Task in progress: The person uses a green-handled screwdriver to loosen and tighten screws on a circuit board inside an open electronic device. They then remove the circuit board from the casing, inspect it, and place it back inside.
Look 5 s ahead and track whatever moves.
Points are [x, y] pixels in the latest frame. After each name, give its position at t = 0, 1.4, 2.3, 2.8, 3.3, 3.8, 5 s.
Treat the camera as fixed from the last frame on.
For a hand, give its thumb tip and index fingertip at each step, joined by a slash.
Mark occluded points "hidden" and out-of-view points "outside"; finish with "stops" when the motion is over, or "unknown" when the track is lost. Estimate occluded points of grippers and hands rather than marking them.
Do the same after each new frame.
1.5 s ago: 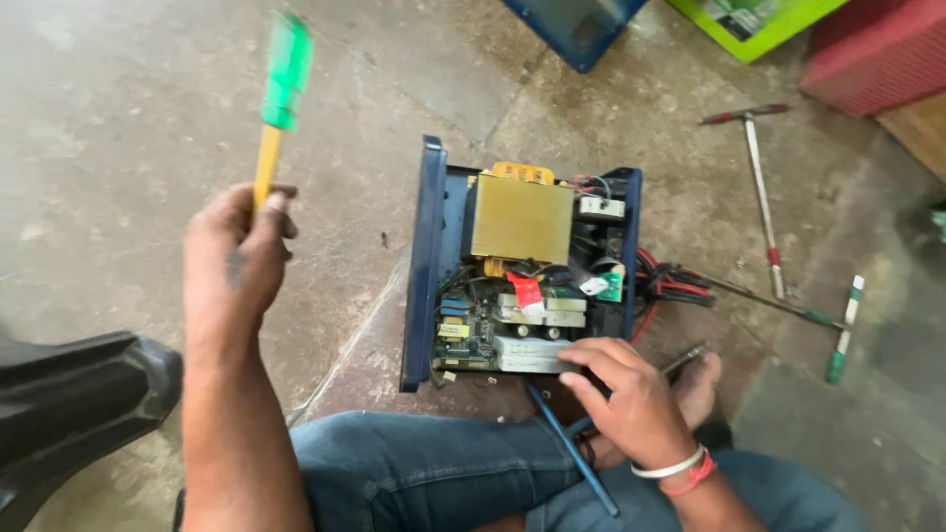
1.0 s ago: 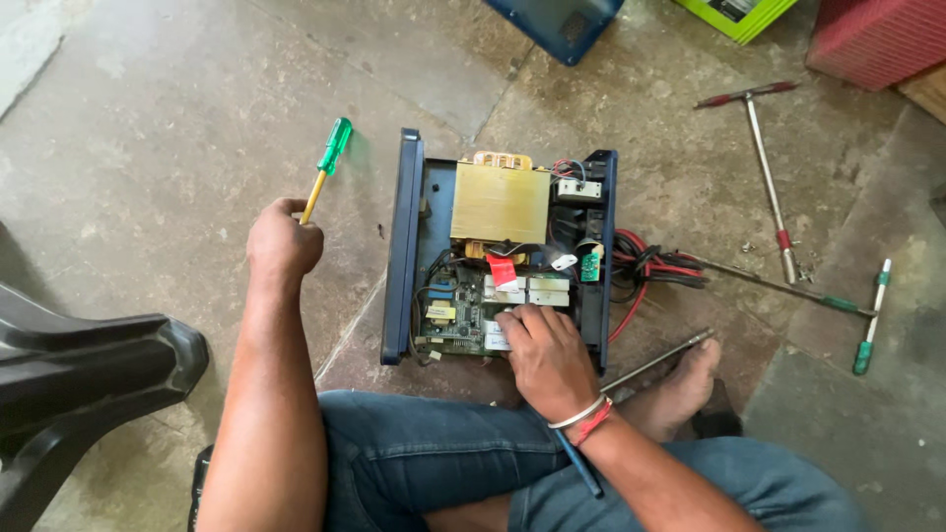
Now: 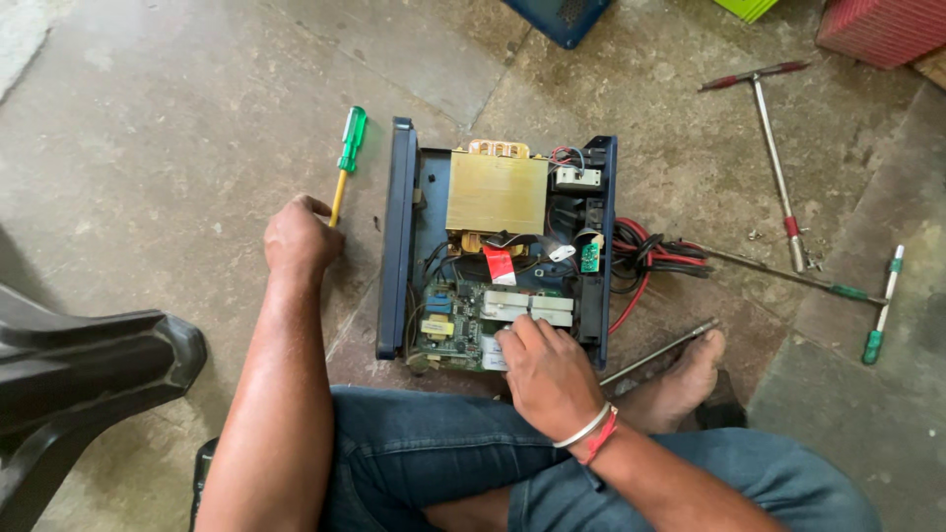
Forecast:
green-handled screwdriver with yellow shaft: [338, 198] [329, 230] stops
open blue device casing with transformer: [500, 245] [500, 245] [503, 259] [504, 244] [490, 284] [503, 251] [505, 231]
green circuit board with heat sinks: [492, 328] [525, 461] [499, 506] [499, 506] [499, 506] [512, 432] [515, 475]
left hand: [337, 237]/[325, 215] [424, 387]/[380, 363] [416, 336]/[375, 325] [424, 318]/[400, 304] [449, 350]/[422, 319] [417, 341]/[369, 283] [427, 315]/[394, 282]
right hand: [506, 367]/[501, 342] [489, 392]/[493, 362] [573, 365]/[596, 363] [584, 321]/[598, 317] [510, 389]/[520, 354] [529, 344]/[514, 313] [515, 389]/[521, 355]

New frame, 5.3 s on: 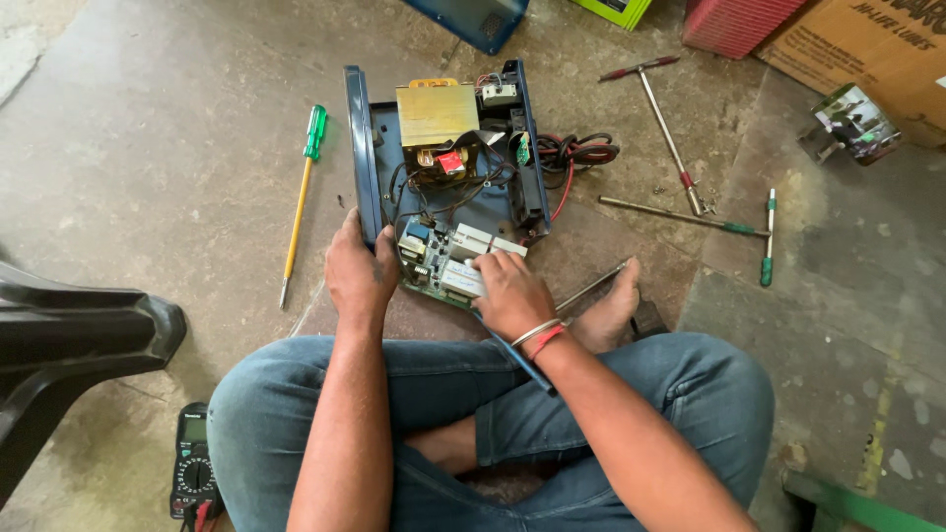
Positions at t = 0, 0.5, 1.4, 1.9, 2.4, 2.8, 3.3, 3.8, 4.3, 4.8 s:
green circuit board with heat sinks: [460, 265] [435, 272] [449, 265] [449, 261] [449, 244] [453, 208] [417, 176] [405, 180] [433, 176] [416, 170]
left hand: [387, 231]/[359, 208] [375, 225]/[350, 212] [402, 268]/[392, 269] [414, 269]/[405, 263] [434, 255]/[417, 255] [436, 271]/[426, 263] [430, 243]/[415, 248] [429, 237]/[424, 239] [412, 247]/[427, 247] [389, 251]/[416, 240]
right hand: [475, 303]/[477, 266] [477, 304]/[477, 268] [477, 307]/[477, 271] [494, 296]/[488, 260] [492, 312]/[484, 275] [495, 314]/[488, 266] [488, 287]/[492, 226] [480, 279]/[484, 219] [471, 289]/[488, 222] [467, 280]/[482, 210]

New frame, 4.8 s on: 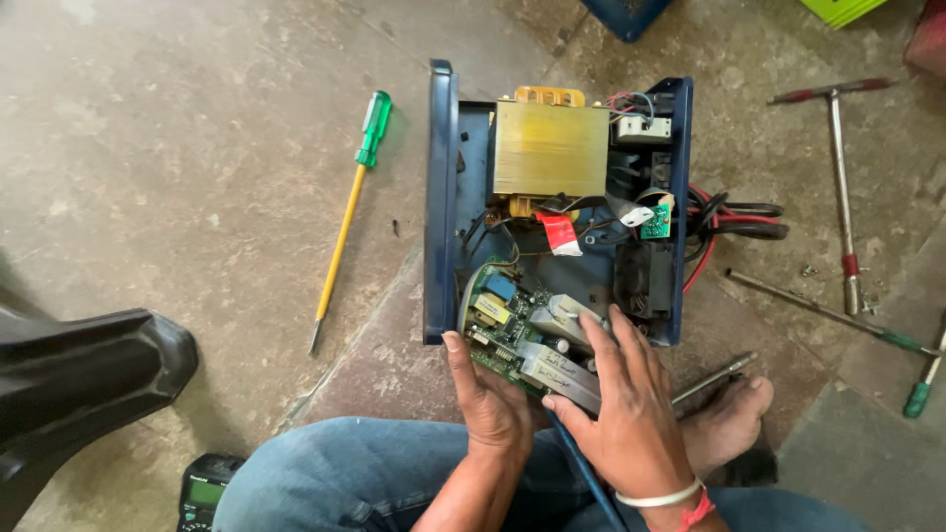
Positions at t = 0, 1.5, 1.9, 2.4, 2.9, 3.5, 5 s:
green circuit board with heat sinks: [535, 338] [555, 323] [602, 302] [587, 314] [580, 323] [603, 309] [534, 367]
left hand: [448, 338]/[481, 304] [580, 375]/[502, 289] [683, 390]/[569, 329] [523, 336]/[507, 301] [526, 339]/[516, 310] [578, 332]/[581, 311] [443, 377]/[483, 355]
right hand: [551, 401]/[590, 312] [590, 417]/[622, 305] [631, 378]/[660, 289] [621, 376]/[642, 305] [602, 388]/[619, 303] [614, 382]/[635, 308] [565, 437]/[559, 368]

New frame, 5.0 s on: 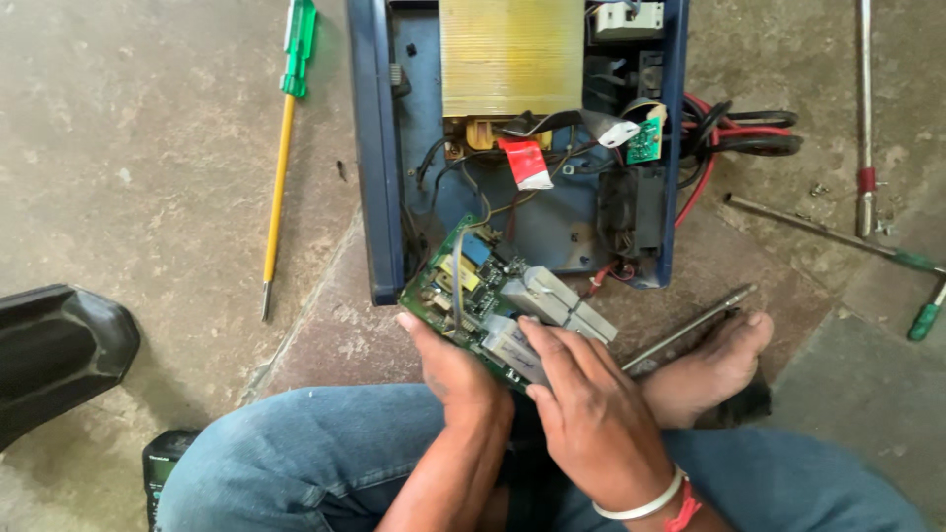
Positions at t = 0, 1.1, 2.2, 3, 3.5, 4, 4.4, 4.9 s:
green circuit board with heat sinks: [503, 307] [522, 314] [513, 308] [511, 304] [514, 303] [513, 302] [514, 304] [512, 315]
left hand: [402, 318]/[450, 292] [525, 352]/[512, 324] [514, 339]/[519, 310] [518, 330]/[494, 308] [515, 335]/[497, 311] [518, 334]/[497, 305] [512, 339]/[507, 307] [504, 354]/[499, 319]
right hand: [532, 389]/[527, 313] [535, 435]/[530, 387] [571, 404]/[622, 320] [546, 397]/[574, 296] [545, 398]/[574, 299] [544, 397]/[577, 300] [550, 384]/[571, 309] [540, 395]/[567, 333]

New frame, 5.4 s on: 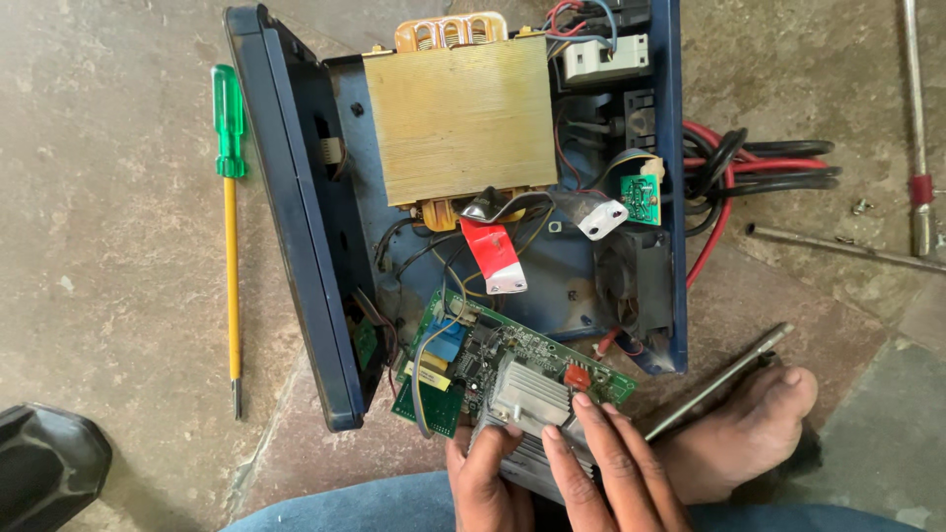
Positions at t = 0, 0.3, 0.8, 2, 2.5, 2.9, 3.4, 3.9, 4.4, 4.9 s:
green circuit board with heat sinks: [508, 384] [506, 383] [502, 382] [507, 358] [515, 342] [520, 336] [519, 336] [526, 314] [572, 295] [448, 323]
left hand: [507, 429]/[501, 384] [508, 427]/[495, 377] [510, 427]/[499, 374] [503, 409]/[506, 377] [499, 401]/[484, 362] [443, 389]/[483, 350] [402, 401]/[459, 336] [457, 365]/[500, 323] [540, 353]/[480, 322] [425, 415]/[416, 384]
right hand: [571, 464]/[557, 423] [547, 473]/[538, 437] [535, 481]/[586, 413] [517, 516]/[524, 433] [522, 525]/[533, 413] [524, 524]/[533, 407] [517, 509]/[527, 398] [554, 459]/[562, 373] [591, 413]/[610, 337] [470, 419]/[488, 359]

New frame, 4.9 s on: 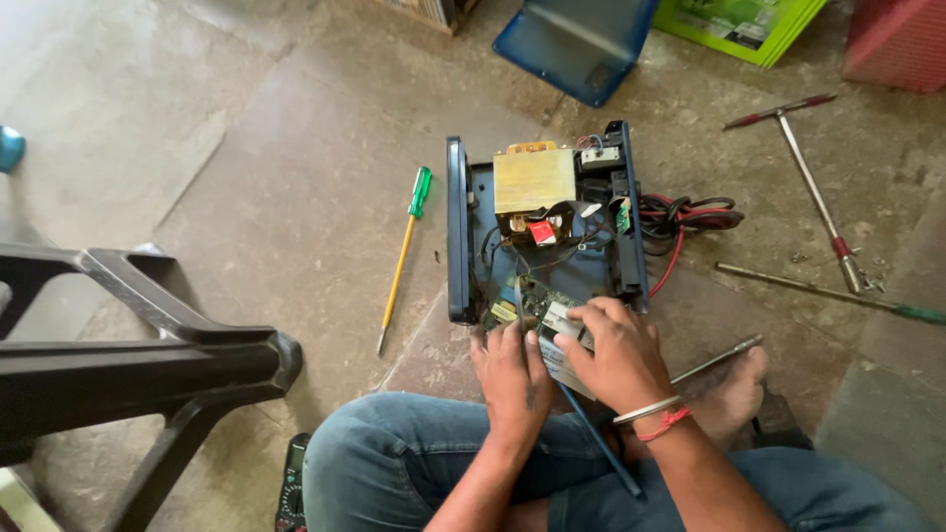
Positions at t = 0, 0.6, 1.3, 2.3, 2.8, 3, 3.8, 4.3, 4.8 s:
left hand: [534, 339]/[530, 328] [540, 334]/[538, 304] [540, 335]/[554, 301] [524, 306]/[519, 275] [524, 268]/[527, 253] [525, 265]/[516, 259] [510, 253]/[506, 263] stops
right hand: [559, 344]/[571, 316] [563, 318]/[562, 297] [583, 318]/[584, 298] [609, 362]/[625, 366] [577, 375]/[582, 367] [575, 377]/[579, 367] stops

